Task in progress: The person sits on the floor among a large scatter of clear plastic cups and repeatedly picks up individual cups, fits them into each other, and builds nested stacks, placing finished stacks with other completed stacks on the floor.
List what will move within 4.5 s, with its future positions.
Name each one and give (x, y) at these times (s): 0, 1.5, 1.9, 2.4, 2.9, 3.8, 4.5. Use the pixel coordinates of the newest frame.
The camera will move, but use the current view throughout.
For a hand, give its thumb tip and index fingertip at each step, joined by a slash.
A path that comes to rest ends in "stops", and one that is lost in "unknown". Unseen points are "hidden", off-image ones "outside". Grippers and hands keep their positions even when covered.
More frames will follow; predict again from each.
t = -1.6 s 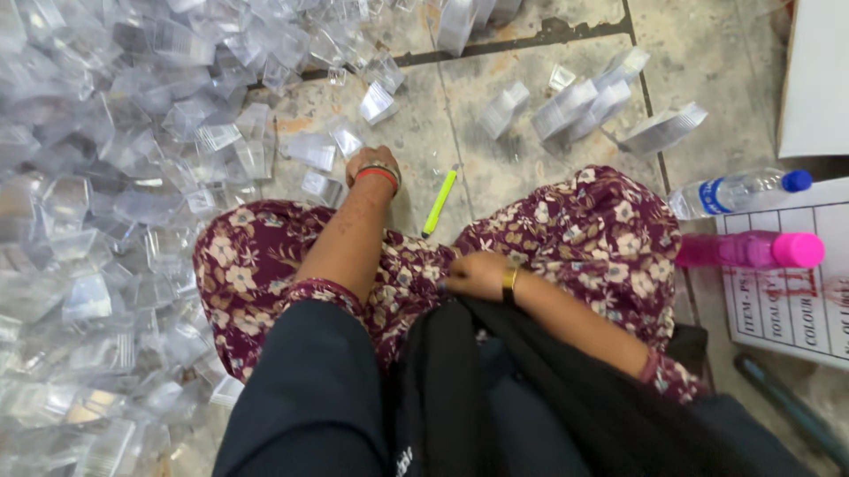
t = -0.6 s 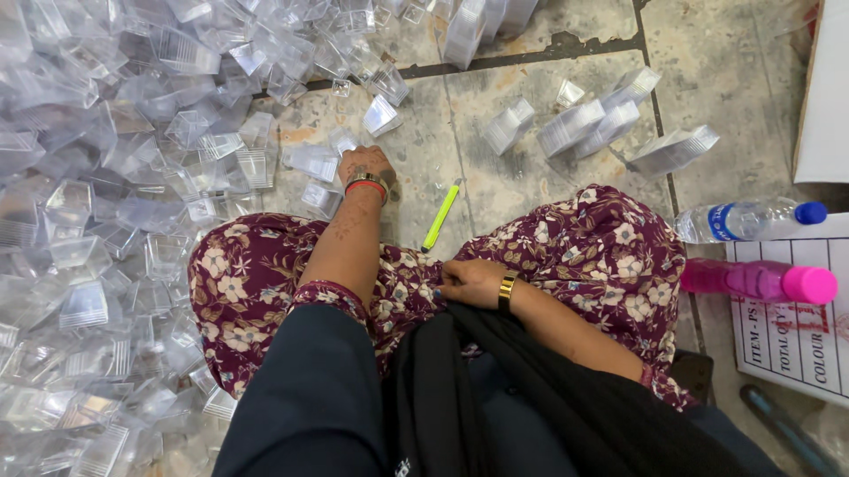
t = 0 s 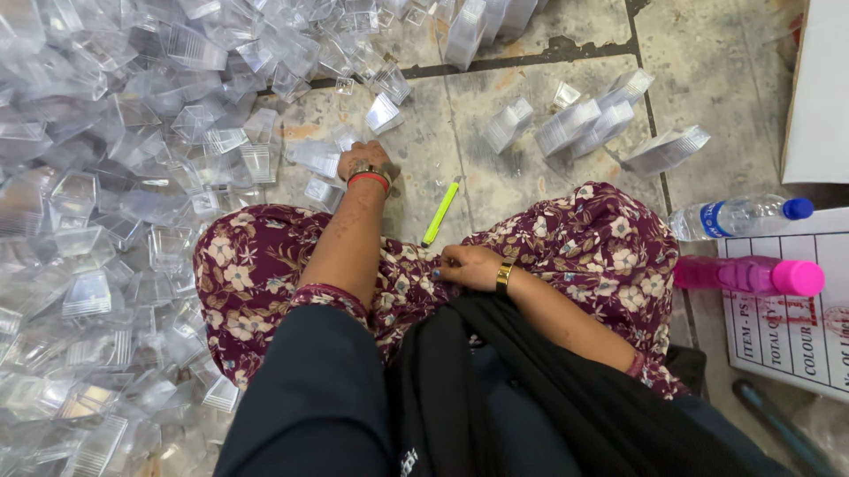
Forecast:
stack of clear plastic cups: hidden (447, 78) (449, 78) (449, 84) (446, 85) (449, 90) (452, 113)
left hand: (395, 178)/(376, 160) (431, 76)/(432, 78) (422, 73)/(426, 80) (405, 63)/(409, 70) (428, 79)/(427, 82) (396, 59)/(398, 60) (417, 69)/(417, 79)
right hand: (439, 275)/(445, 271) (442, 81)/(452, 50) (444, 86)/(454, 61) (442, 91)/(451, 66) (443, 88)/(448, 66) (447, 88)/(452, 70) (446, 96)/(449, 74)

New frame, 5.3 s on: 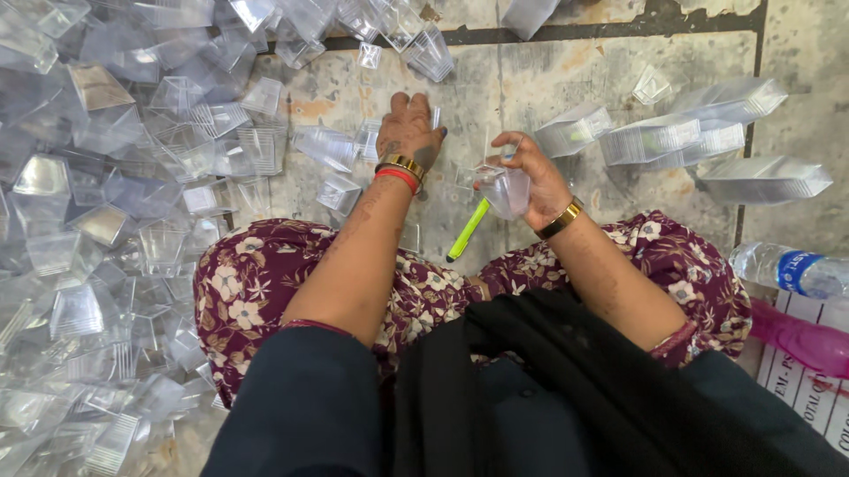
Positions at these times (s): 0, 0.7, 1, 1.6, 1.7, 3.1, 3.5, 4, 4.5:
stack of clear plastic cups: (504, 188) (493, 164) (491, 156) (496, 155) (498, 153) (499, 181) (509, 187) (489, 206) (488, 172)
clear plastic cup: (428, 54) (428, 54) (439, 56) (459, 59) (471, 54) hidden hidden hidden hidden
clear plastic cup: hidden hidden hidden hidden hidden hidden (416, 50) (421, 69) (421, 69)
left hand: (439, 134)/(422, 110) (421, 52)/(394, 30) (433, 77)/(415, 60) (446, 70)/(444, 56) (455, 65)/(454, 48) (388, 13)/outside (392, 80)/(389, 62) (461, 164)/(441, 152) (469, 124)/(466, 123)
right hand: (507, 160)/(498, 142) (498, 147)/(499, 116) (496, 137)/(496, 111) (499, 138)/(497, 108) (506, 133)/(500, 109) (519, 127)/(508, 144) (532, 131)/(517, 150) (481, 194)/(482, 162) (482, 164)/(485, 132)

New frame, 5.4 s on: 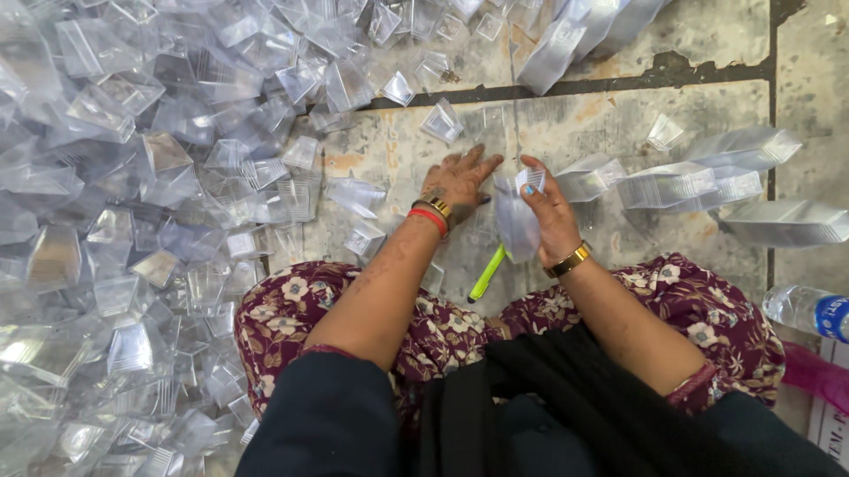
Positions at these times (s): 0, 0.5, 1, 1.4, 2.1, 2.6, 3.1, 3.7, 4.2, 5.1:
stack of clear plastic cups: (519, 215) (519, 213) (517, 228) (514, 228) (528, 205) (530, 177) (574, 147) stops
stack of clear plastic cups: hidden hidden hidden hidden hidden hidden hidden (516, 208) (519, 229) (526, 216)
left hand: (484, 190)/(501, 148) (453, 165)/(446, 149) (502, 169)/(504, 171) (443, 135)/(441, 128) (521, 236)/(537, 145) (525, 187)/(516, 151) (481, 236)/(500, 215) (495, 141)/(509, 117) (485, 175)/(467, 173) (421, 214)/(426, 185)
right hand: (525, 189)/(525, 160) (531, 190)/(533, 157) (522, 193)/(514, 182) (507, 205)/(507, 187) (579, 165)/(532, 160) (575, 168)/(524, 170) (573, 173)/(558, 174) (515, 198)/(542, 171) (514, 237)/(523, 174) (522, 212)/(525, 195)

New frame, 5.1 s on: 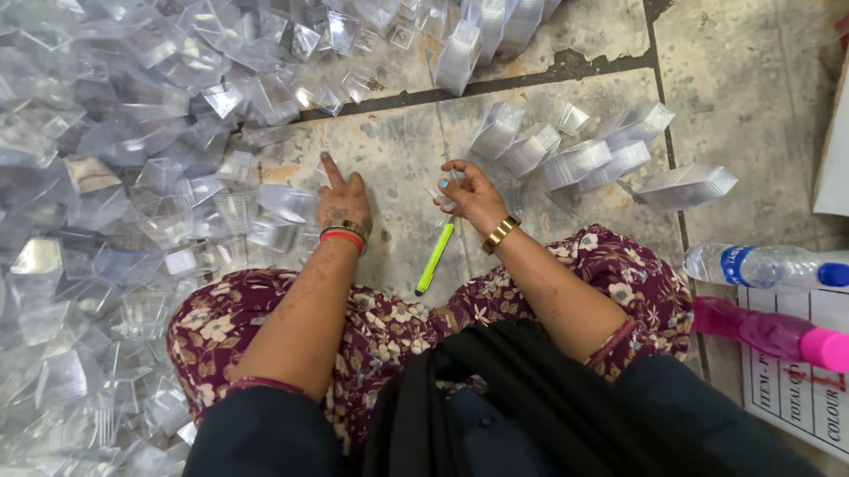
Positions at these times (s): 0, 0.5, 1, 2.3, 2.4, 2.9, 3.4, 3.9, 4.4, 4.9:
stack of clear plastic cups: (447, 189) (429, 198) (430, 183) (427, 190) (429, 196) (496, 189) (485, 239) (476, 282) (467, 320) (463, 302)
clear plastic cup: hidden hidden hidden (340, 17) (336, 59) (331, 153) (331, 153) (331, 153) (363, 186) (374, 200)
left hand: (354, 201)/(357, 175) (334, 169)/(330, 164) (401, 159)/(401, 144) (379, 48)/(374, 30) (364, 94)/(365, 73) (345, 235)/(327, 208) (337, 235)/(312, 200) (316, 189)/(313, 164) (345, 216)/(341, 186) (355, 224)/(360, 188)
right hand: (442, 185)/(444, 170) (424, 191)/(421, 174) (429, 180)/(426, 157) (423, 187)/(422, 168) (425, 191)/(425, 172) (526, 181)/(508, 157) (544, 192)/(528, 183) (663, 83)/(631, 99) (482, 288)/(466, 299) (470, 272)/(461, 284)

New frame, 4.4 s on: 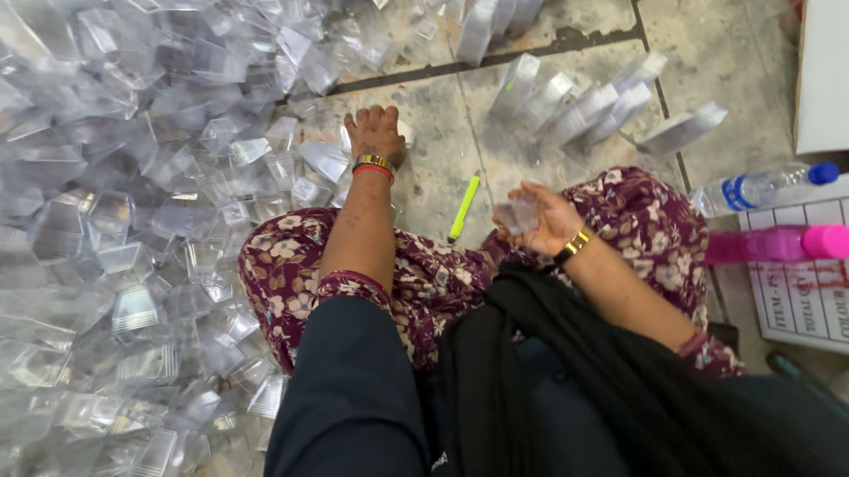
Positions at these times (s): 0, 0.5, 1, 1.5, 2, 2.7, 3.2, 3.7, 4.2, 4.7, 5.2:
stack of clear plastic cups: (517, 215) (510, 207) (509, 212) (479, 163) (468, 143) (473, 140) (473, 137) (471, 139) (492, 144) (496, 135) (496, 127)
clear plastic cup: (402, 135) (411, 150) (431, 122) (457, 148) hidden hidden hidden hidden hidden hidden hidden
clear plastic cup: hidden (352, 135) (352, 135) (352, 135) (352, 135) (352, 135) (352, 135) (352, 135) (352, 135) (406, 98) hidden
left hand: (400, 139)/(394, 113) (405, 151)/(410, 117) (435, 132)/(406, 97) (460, 153)/(451, 112) (464, 134)/(459, 129) (453, 128)/(455, 133) (460, 131)/(470, 127) (457, 126)/(460, 122) (427, 106)/(422, 110) (414, 84)/(422, 84) (428, 122)/(426, 116)
right hand: (530, 182)/(515, 195) (516, 176)/(506, 191) (508, 185)/(505, 190) (472, 166)/(472, 128) (475, 150)/(471, 128) (479, 150)/(476, 128) (471, 141)/(472, 113) (466, 148)/(478, 112) (479, 142)/(486, 125) (484, 140)/(487, 116) (485, 124)/(488, 107)

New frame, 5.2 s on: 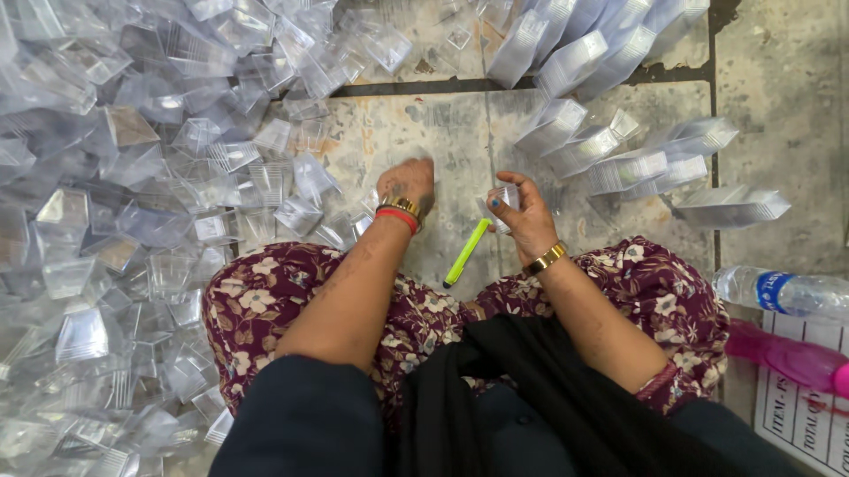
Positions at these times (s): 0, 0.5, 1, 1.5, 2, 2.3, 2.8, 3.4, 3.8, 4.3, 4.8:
stack of clear plastic cups: (503, 205) (499, 217) (495, 220) (514, 234) (486, 283) (506, 230) (498, 239) (495, 227) (501, 219) (507, 224) (506, 225)
clear plastic cup: hidden hidden hidden (444, 183) (439, 201) (424, 179) (435, 153) (485, 202) hidden hidden hidden
left hand: (428, 176)/(427, 166) (394, 121)/(381, 98) (352, 67)/(298, 22) (433, 189)/(440, 162) (467, 248)/(449, 190) (427, 183)/(401, 167) (430, 165)/(424, 153) (475, 200)/(490, 192) (481, 196)/(494, 178) (484, 206)/(497, 193) (451, 184)/(469, 168)
right hand: (491, 203)/(499, 177) (503, 203)/(495, 187) (514, 191)/(500, 193) (535, 198)/(518, 206) (471, 283)/(465, 252) (502, 222)/(500, 202) (500, 210)/(488, 192) (496, 212)/(497, 178) (498, 207)/(501, 173) (499, 214)/(500, 181) (537, 183)/(508, 187)

